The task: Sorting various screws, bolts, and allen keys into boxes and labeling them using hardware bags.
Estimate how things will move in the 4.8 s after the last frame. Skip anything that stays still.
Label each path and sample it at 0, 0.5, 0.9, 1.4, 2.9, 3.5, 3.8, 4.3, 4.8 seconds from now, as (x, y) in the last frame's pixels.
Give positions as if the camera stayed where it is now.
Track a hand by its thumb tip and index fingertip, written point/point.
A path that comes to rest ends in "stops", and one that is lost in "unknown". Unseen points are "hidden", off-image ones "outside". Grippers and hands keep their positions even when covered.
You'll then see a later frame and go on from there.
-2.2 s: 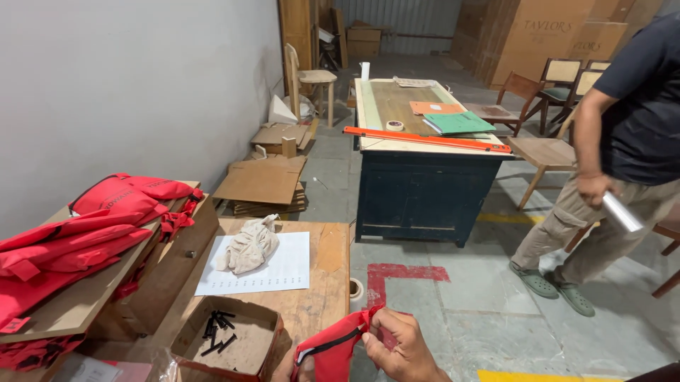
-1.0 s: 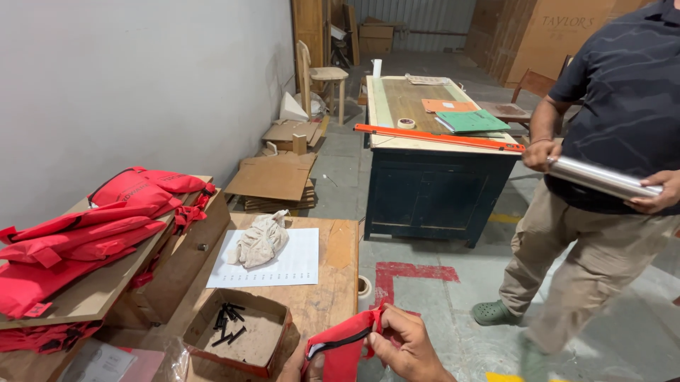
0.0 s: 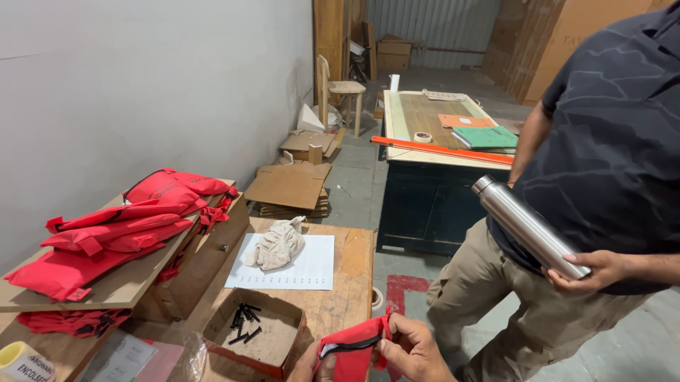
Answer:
red zippered hardware pouch: (352, 348) (354, 349) (354, 351) (352, 345) (351, 348) (354, 345) (356, 342) (356, 339) (366, 336)
left hand: (327, 351)/(317, 338) (331, 352)/(320, 339) (332, 350)/(324, 336) (333, 348)/(322, 333) (330, 352)/(323, 334) (336, 348)/(323, 332) (335, 346)/(322, 332) (335, 346)/(323, 330) (343, 344)/(339, 338)
right hand: (383, 342)/(389, 346) (380, 345)/(384, 348) (377, 344)/(371, 342) (373, 341)/(369, 338) (371, 344)/(365, 338) (373, 340)/(365, 334) (376, 337)/(366, 329) (376, 329)/(373, 329) (391, 301)/(386, 305)

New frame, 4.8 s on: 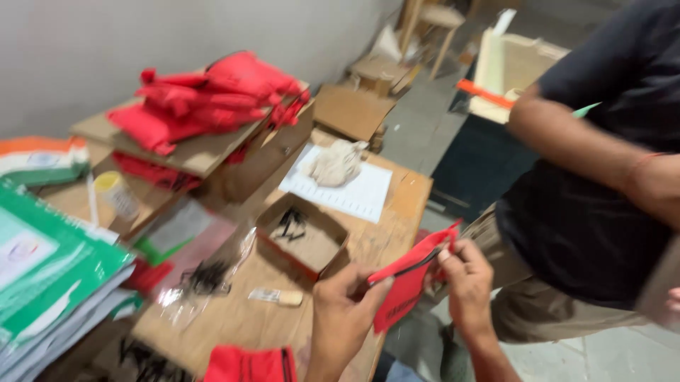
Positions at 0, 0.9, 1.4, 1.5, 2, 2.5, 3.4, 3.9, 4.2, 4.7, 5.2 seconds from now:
red zippered hardware pouch: (409, 281) (369, 328) (365, 307) (363, 305) (344, 292) (331, 290) (311, 277) (306, 291) (297, 293) (311, 250) (255, 21)
left hand: (387, 280)/(384, 274) (358, 280)/(355, 292) (354, 264)/(345, 272) (349, 263)/(340, 272) (318, 243)/(321, 265) (309, 244)/(315, 262) (279, 234)/(287, 246) (268, 240)/(271, 256) (263, 239)/(268, 257) (261, 232)/(280, 226) (286, 380)/(285, 367)
right hand: (442, 256)/(434, 259) (379, 300)/(379, 291) (380, 315)/(377, 315) (379, 310)/(373, 304) (382, 296)/(391, 281) (345, 312)/(346, 286) (339, 314)/(341, 305) (343, 316)/(364, 308) (337, 318)/(350, 316) (325, 272)/(324, 235) (275, 32)/(269, 24)

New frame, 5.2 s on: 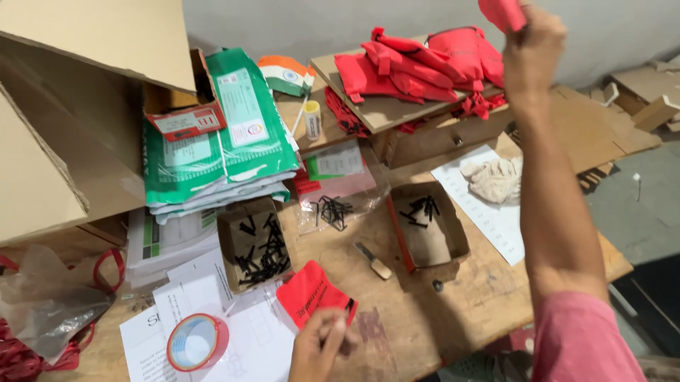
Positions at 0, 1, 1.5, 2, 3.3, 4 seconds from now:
red zippered hardware pouch: (314, 297) (314, 297) (325, 237) (327, 290) (331, 274) (249, 203)
small cardboard box full of black screws: (255, 246) (255, 246) (255, 246) (242, 239) (192, 210) (178, 217)
left hand: (340, 324)/(344, 315) (316, 355)/(299, 323) (307, 348)/(283, 312) (246, 289)/(238, 276) (225, 251)/(214, 230) (283, 351)/(284, 333)
right hand: (516, 29)/(515, 19) (350, 270)/(341, 236) (337, 248)/(329, 223) (334, 299)/(327, 263) (341, 285)/(335, 266) (315, 214)/(324, 186)

